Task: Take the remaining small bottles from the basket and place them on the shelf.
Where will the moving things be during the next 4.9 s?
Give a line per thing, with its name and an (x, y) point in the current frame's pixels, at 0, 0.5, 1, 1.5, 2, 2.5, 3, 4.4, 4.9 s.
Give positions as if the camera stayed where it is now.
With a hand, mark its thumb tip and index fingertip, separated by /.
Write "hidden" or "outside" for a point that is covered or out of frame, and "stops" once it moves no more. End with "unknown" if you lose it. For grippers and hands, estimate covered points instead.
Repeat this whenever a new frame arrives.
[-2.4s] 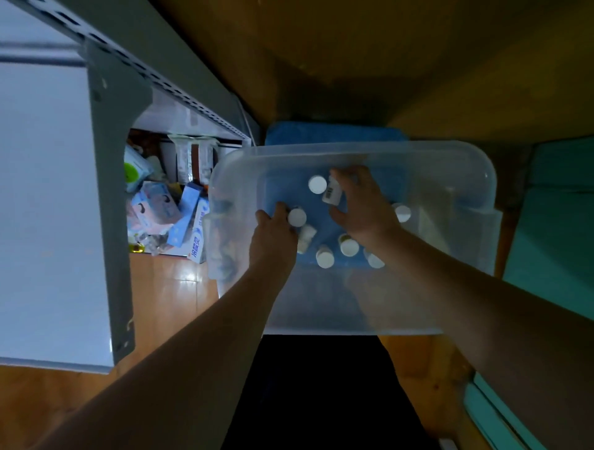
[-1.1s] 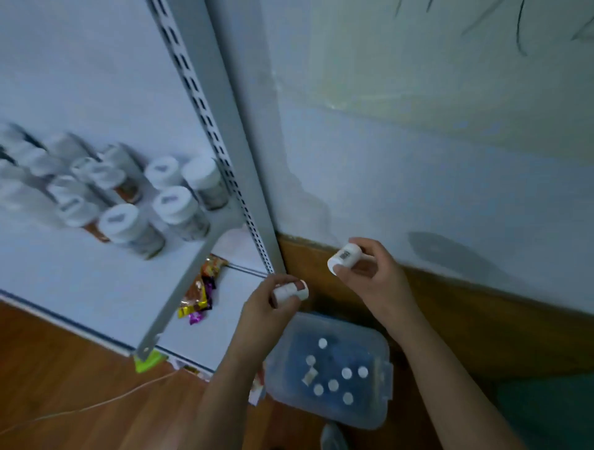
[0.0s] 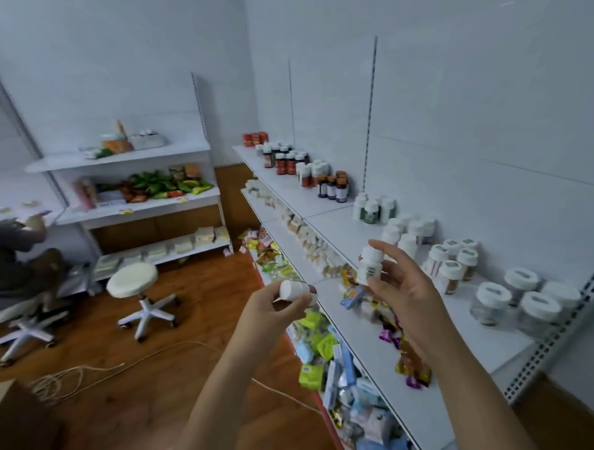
small white bottle with dark red label: (293, 291) (292, 240) (275, 202) (235, 183) (223, 170) (270, 159) (302, 169) (356, 199) (356, 199)
small white bottle with orange label: (369, 265) (337, 217) (306, 187) (257, 172) (245, 162) (282, 159) (311, 173) (332, 191) (297, 145)
left hand: (312, 295)/(314, 290) (304, 244)/(302, 245) (285, 204)/(282, 207) (242, 185)/(240, 184) (229, 172)/(228, 173) (271, 161)/(273, 160) (303, 174)/(305, 171) (328, 204)/(337, 198) (289, 169)/(294, 165)
right hand: (369, 278)/(370, 244) (334, 226)/(337, 203) (304, 195)/(307, 180) (256, 177)/(259, 166) (245, 167)/(247, 158) (283, 164)/(284, 156) (314, 178)/(318, 173) (339, 191)/(339, 191) (301, 142)/(301, 145)

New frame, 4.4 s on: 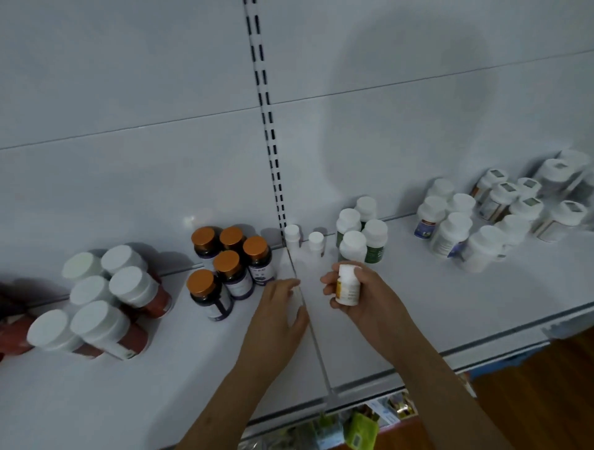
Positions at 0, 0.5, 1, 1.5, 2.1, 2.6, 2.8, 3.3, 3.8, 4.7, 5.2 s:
small white bottle with orange label: (348, 284) (63, 308) hidden hidden outside outside outside outside outside hidden hidden
left hand: (304, 307)/(301, 280) (90, 389)/(86, 357) outside outside outside outside outside outside outside unknown
right hand: (346, 269)/(332, 268) (63, 283)/(51, 288) unknown

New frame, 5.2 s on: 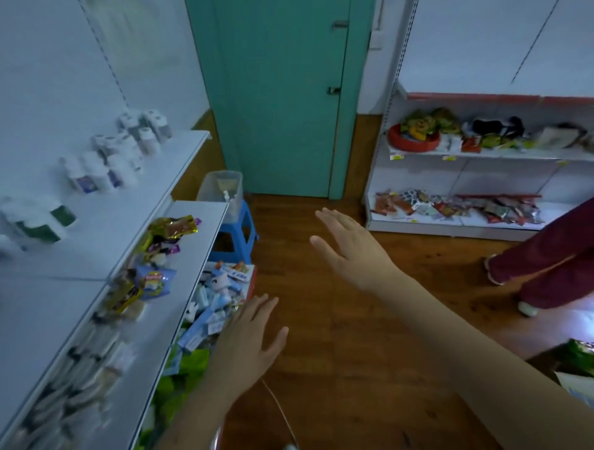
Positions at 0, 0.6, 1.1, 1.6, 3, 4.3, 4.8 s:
small white bottle with dark red label: hidden hidden hidden hidden (218, 197) (207, 157) (222, 111)
small white bottle with dark red label: hidden hidden hidden hidden (222, 185) (196, 134) (205, 71)
left hand: (285, 325)/(277, 293) (300, 198)/(289, 191) (294, 150)/(281, 152) (255, 131)/(247, 136) (226, 193)/(221, 199) (207, 148)/(203, 153) (224, 105)/(223, 106)
right hand: (313, 235)/(319, 209) (315, 149)/(318, 141) (300, 115)/(298, 112) (257, 100)/(256, 97) (227, 185)/(219, 185) (198, 135)/(190, 133) (207, 65)/(197, 68)

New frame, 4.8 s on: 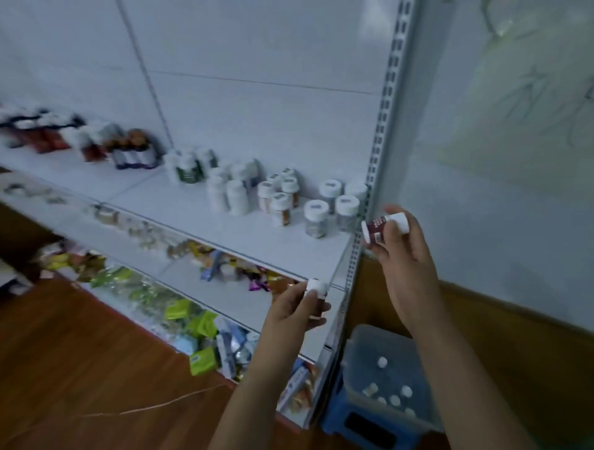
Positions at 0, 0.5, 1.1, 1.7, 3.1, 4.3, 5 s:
small white bottle with dark red label: (316, 292) (107, 336) (53, 239) (50, 199) (151, 155) (147, 159) (147, 159)
small white bottle with dark red label: (385, 228) (178, 241) (103, 175) (80, 159) (152, 169) (147, 166) (147, 166)
left hand: (313, 292)/(326, 292) (106, 334)/(120, 320) (57, 239)/(61, 231) (54, 199)/(58, 194) (155, 159)/(159, 154) (72, 182)/(89, 174) (6, 236)/(36, 224)
right hand: (387, 223)/(377, 210) (180, 236)/(174, 221) (107, 172)/(94, 159) (81, 157)/(75, 149) (149, 171)/(159, 169) (73, 146)/(104, 146) outside/(37, 190)

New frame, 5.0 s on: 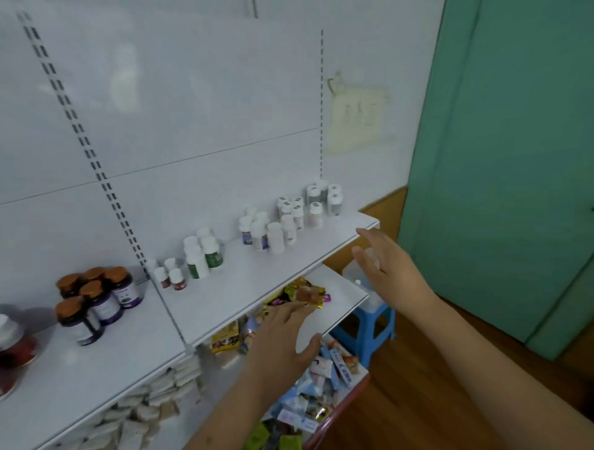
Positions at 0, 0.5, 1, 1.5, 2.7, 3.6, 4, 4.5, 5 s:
small white bottle with orange label: hidden hidden hidden hidden (373, 264) (369, 290) (366, 266) (376, 210) (383, 166)
small white bottle with orange label: hidden hidden hidden hidden (377, 251) (376, 280) (373, 255) (373, 199) (377, 150)
left hand: (319, 330)/(314, 303) (461, 292)/(451, 271) (480, 261)/(467, 250) (443, 216)/(436, 210) (386, 271)/(378, 273) (373, 294)/(367, 298) (369, 271)/(365, 272) (374, 212)/(371, 213) (385, 164)/(378, 166)
right hand: (353, 247)/(356, 228) (498, 231)/(495, 213) (509, 212)/(507, 200) (465, 174)/(467, 169) (382, 247)/(378, 247) (378, 280)/(375, 280) (374, 258)/(371, 254) (374, 202)/(369, 197) (381, 150)/(374, 146)

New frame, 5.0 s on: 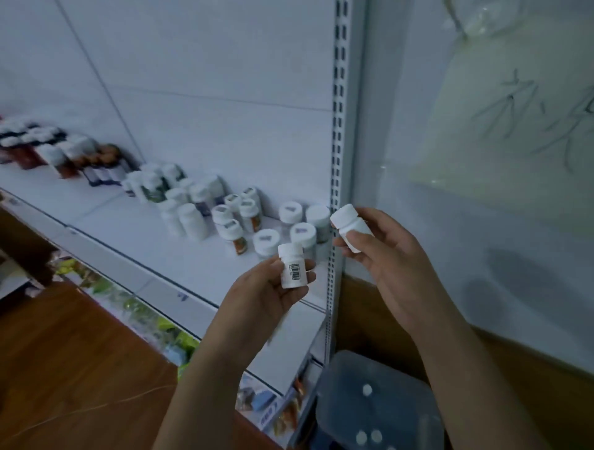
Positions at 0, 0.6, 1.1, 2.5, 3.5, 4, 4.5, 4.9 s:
small white bottle with orange label: (292, 265) outside outside outside outside outside outside outside
small white bottle with orange label: (353, 228) outside outside outside outside outside outside outside
left hand: (281, 264)/(303, 255) outside outside outside outside outside outside outside
right hand: (348, 236)/(345, 213) outside outside outside outside outside outside outside/(2, 126)

